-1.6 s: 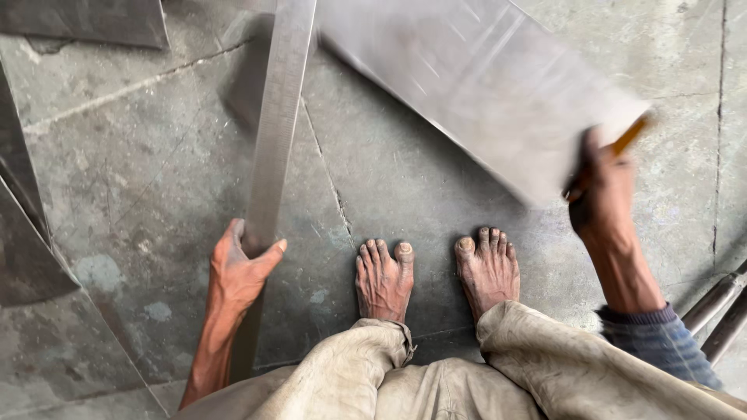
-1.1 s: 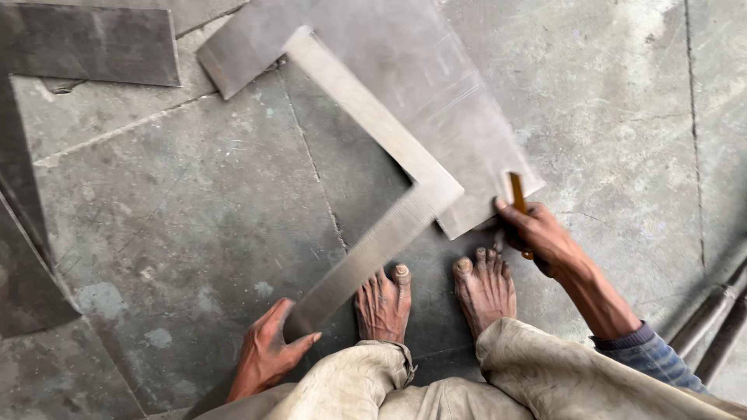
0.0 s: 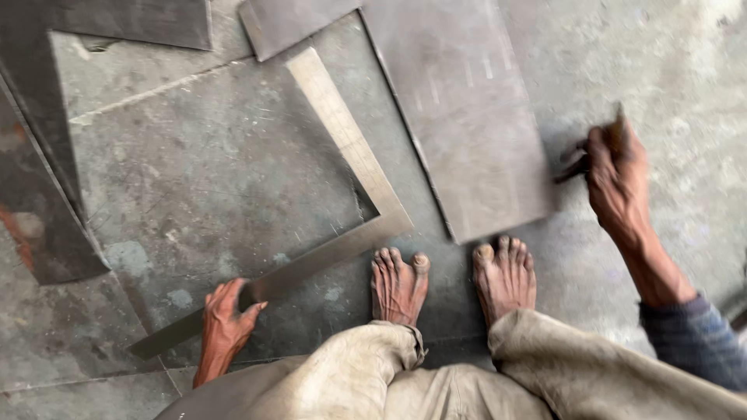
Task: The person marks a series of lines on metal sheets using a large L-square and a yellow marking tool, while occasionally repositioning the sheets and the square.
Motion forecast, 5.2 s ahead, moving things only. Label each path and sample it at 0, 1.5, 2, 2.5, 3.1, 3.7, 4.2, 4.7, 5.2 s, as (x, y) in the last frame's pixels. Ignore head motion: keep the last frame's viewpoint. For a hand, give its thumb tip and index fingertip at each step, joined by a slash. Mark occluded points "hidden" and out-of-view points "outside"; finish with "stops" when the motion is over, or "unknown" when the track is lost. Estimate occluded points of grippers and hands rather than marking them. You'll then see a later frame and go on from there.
steel L-square: (321, 258) (344, 252) (336, 248) (335, 248) (337, 262) stops
light grey L-shaped metal sheet: (461, 99) (460, 101) (453, 121) stops
yellow marking tool: (621, 133) (522, 111) (495, 175) (434, 275) (438, 287) (543, 157) (519, 180) (442, 117) (425, 135)
left hand: (265, 302)/(248, 281) (275, 288)/(269, 260) (263, 271)/(260, 257) (262, 272)/(258, 258) (267, 286)/(264, 271) stops
right hand: (588, 129)/(571, 135) (529, 123)/(536, 132) (504, 196)/(504, 179) (455, 283)/(457, 272) (460, 294)/(459, 280) (563, 178)/(557, 161) (522, 197)/(525, 169) (454, 143)/(448, 101) (448, 157)/(429, 125)

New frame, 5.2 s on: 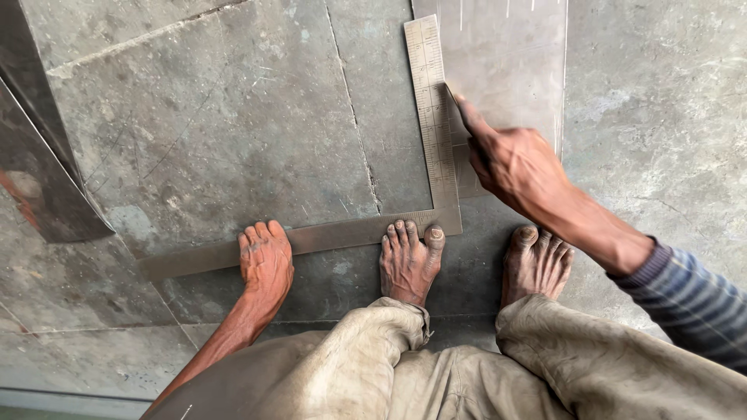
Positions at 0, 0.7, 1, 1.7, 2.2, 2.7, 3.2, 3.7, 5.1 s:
steel L-square: (351, 233) (352, 231) (352, 234) (351, 234) (360, 224) (361, 224) (361, 224) (362, 228) (381, 213)
yellow marking tool: (458, 103) (486, 186) (470, 186) (492, 234) (562, 181) (571, 166) (502, 69) (480, 142) (596, 181)
left hand: (281, 256)/(273, 237) (280, 256)/(274, 237) (280, 255)/(272, 237) (278, 254)/(275, 235) (283, 246)/(277, 227) (286, 250)/(276, 227) (286, 245)/(275, 227) (285, 245)/(277, 229) (301, 239)/(296, 219)
right hand: (481, 129)/(464, 91) (496, 206)/(493, 156) (494, 228)/(479, 190) (509, 261)/(491, 216) (568, 209)/(572, 169) (570, 193)/(579, 148) (512, 101)/(510, 54) (493, 173)/(485, 125) (602, 208)/(601, 167)

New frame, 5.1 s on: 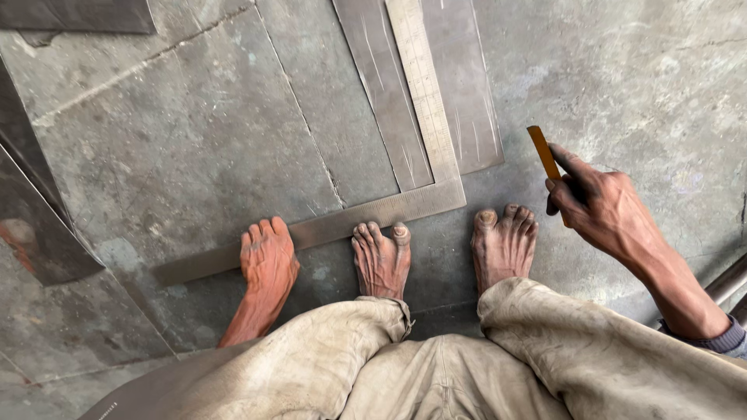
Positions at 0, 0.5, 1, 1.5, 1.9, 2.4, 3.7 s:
yellow marking tool: (546, 160) (545, 157) (540, 146) (457, 51) (452, 103) (471, 41) (503, 195)
right hand: (555, 185)/(550, 145) (556, 182)/(550, 142) (546, 169)/(546, 128) (471, 78)/(463, 40) (465, 132)/(458, 82) (484, 71)/(476, 28) (516, 223)/(503, 182)

